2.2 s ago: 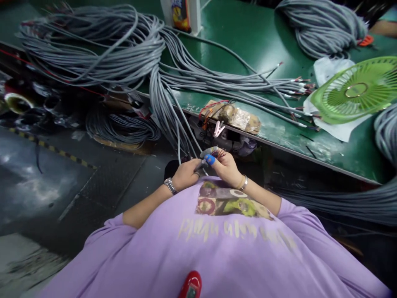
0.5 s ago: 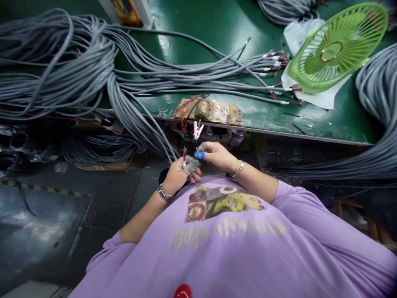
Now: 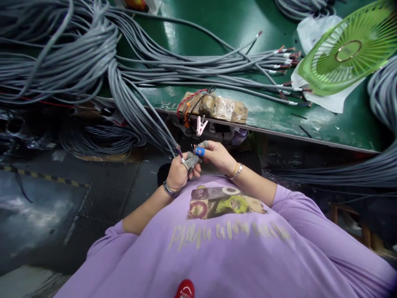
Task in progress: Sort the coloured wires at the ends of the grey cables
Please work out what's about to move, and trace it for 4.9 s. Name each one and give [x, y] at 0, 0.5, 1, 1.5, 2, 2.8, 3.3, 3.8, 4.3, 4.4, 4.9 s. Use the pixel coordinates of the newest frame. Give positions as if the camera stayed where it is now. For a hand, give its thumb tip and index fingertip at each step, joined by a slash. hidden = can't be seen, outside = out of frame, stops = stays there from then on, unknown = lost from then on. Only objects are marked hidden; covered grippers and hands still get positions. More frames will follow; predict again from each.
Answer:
grey cables with coloured wire ends: [189, 160] [187, 156] [185, 154] [187, 155] [184, 156] [188, 146] [189, 146] [189, 152] [189, 148] [189, 148] [188, 151]
left hand: [199, 156]/[197, 165] [196, 151]/[195, 157] [193, 149]/[191, 156] [197, 153]/[195, 161] [194, 152]/[192, 161] [197, 144]/[198, 151] [197, 144]/[196, 151] [199, 149]/[196, 159] [198, 144]/[196, 153] [199, 145]/[196, 153] [198, 147]/[195, 157]
right hand: [194, 151]/[198, 151] [196, 150]/[201, 151] [203, 143]/[204, 149] [195, 147]/[199, 147] [209, 134]/[210, 138] [206, 114]/[195, 129] [207, 113]/[195, 126] [205, 117]/[197, 127] [205, 115]/[197, 129] [205, 114]/[196, 127] [209, 113]/[197, 127]

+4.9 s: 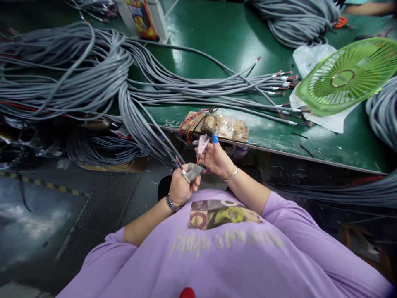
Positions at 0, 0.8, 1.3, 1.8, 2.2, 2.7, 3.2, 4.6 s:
left hand: [199, 166]/[197, 175] [200, 162]/[198, 169] [196, 163]/[195, 170] [197, 159]/[195, 167] [197, 159]/[195, 167] [198, 160]/[196, 166] [195, 163]/[193, 170] [196, 164]/[194, 172]
right hand: [212, 132]/[199, 145] [207, 132]/[200, 145] [206, 135]/[199, 142] [205, 139]/[202, 147] [206, 138]/[206, 147] [208, 131]/[201, 142] [208, 134]/[199, 145] [207, 142]/[200, 156]

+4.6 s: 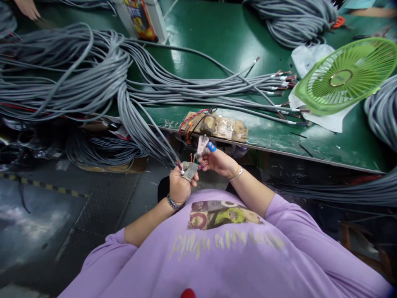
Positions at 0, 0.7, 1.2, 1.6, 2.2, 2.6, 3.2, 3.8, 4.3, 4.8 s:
grey cables with coloured wire ends: [188, 169] [196, 171] [198, 175] [190, 171] [190, 172] [188, 171] [188, 172] [190, 174] [190, 173] [188, 165]
left hand: [196, 164]/[194, 172] [204, 168]/[201, 177] [209, 174]/[206, 183] [198, 168]/[201, 173] [199, 170]/[199, 177] [197, 168]/[198, 173] [195, 168]/[195, 175] [197, 170]/[200, 178] [197, 170]/[198, 177] [195, 163]/[197, 170]
right hand: [206, 142]/[200, 156] [208, 163]/[206, 164] [200, 170]/[204, 169] [199, 165]/[202, 165] [197, 163]/[201, 165] [196, 163]/[202, 166] [196, 162]/[199, 160] [198, 164]/[199, 160] [202, 154]/[203, 154] [205, 137]/[202, 148]

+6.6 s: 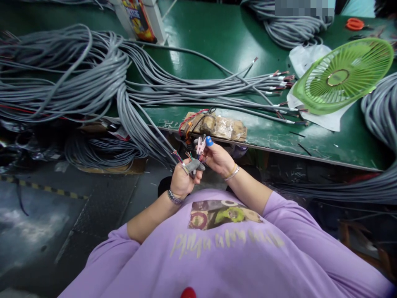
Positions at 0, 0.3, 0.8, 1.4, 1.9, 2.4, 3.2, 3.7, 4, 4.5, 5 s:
left hand: [200, 161]/[200, 169] [199, 164]/[200, 171] [195, 161]/[197, 168] [198, 160]/[200, 168] [196, 163]/[198, 169] [196, 158]/[199, 165] [197, 160]/[199, 167] [196, 166]/[196, 173] [203, 169]/[202, 177] [194, 162]/[197, 169] [199, 160]/[200, 167]
right hand: [205, 134]/[199, 143] [210, 132]/[199, 144] [205, 137]/[200, 149] [207, 133]/[195, 144] [202, 139]/[197, 146] [208, 134]/[197, 147] [210, 132]/[198, 144] [199, 153]/[197, 160] [196, 165]/[199, 164] [208, 137]/[201, 149] [209, 131]/[196, 144]

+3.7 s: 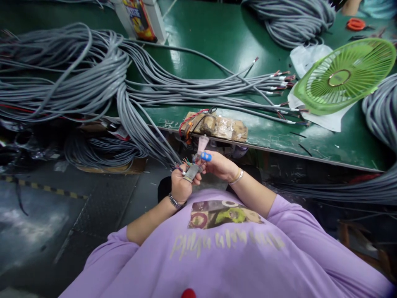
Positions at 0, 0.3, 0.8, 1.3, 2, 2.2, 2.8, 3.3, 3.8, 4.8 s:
left hand: [196, 166]/[197, 173] [204, 170]/[202, 177] [195, 163]/[197, 169] [199, 160]/[200, 168] [206, 169]/[205, 178] [204, 167]/[204, 177] [200, 167]/[203, 176] [195, 165]/[200, 171] [198, 159]/[202, 166] [199, 163]/[202, 172]
right hand: [200, 154]/[197, 160] [197, 165]/[200, 164] [208, 137]/[201, 149] [209, 131]/[197, 144] [203, 162]/[204, 163] [205, 166]/[206, 165] [198, 162]/[202, 163] [210, 140]/[205, 152] [210, 132]/[198, 146] [212, 131]/[199, 147]

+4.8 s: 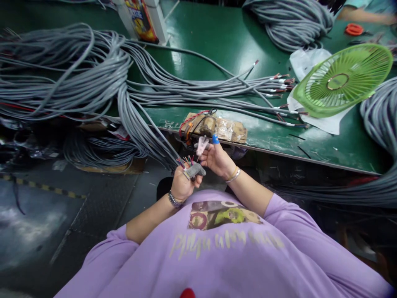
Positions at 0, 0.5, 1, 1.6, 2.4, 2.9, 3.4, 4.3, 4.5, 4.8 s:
grey cables with coloured wire ends: [190, 168] [190, 164] [191, 163] [190, 165] [191, 165] [183, 167] [164, 179] hidden hidden hidden
grey cable with coloured wire ends: hidden hidden hidden hidden hidden hidden hidden [176, 202] [183, 201] [193, 195]
left hand: [199, 164]/[202, 172] [198, 159]/[202, 167] [198, 159]/[202, 166] [194, 163]/[197, 166] [196, 163]/[198, 167] [192, 163]/[197, 170] [163, 166]/[178, 168] [189, 199]/[186, 190] [196, 202]/[192, 193] [202, 197]/[198, 196]
right hand: [212, 132]/[199, 147] [208, 137]/[199, 148] [208, 133]/[197, 145] [206, 134]/[197, 147] [208, 136]/[199, 145] [213, 148]/[209, 154] [217, 163]/[214, 163] [180, 214]/[180, 204] [184, 199]/[186, 194] [196, 190]/[197, 189]

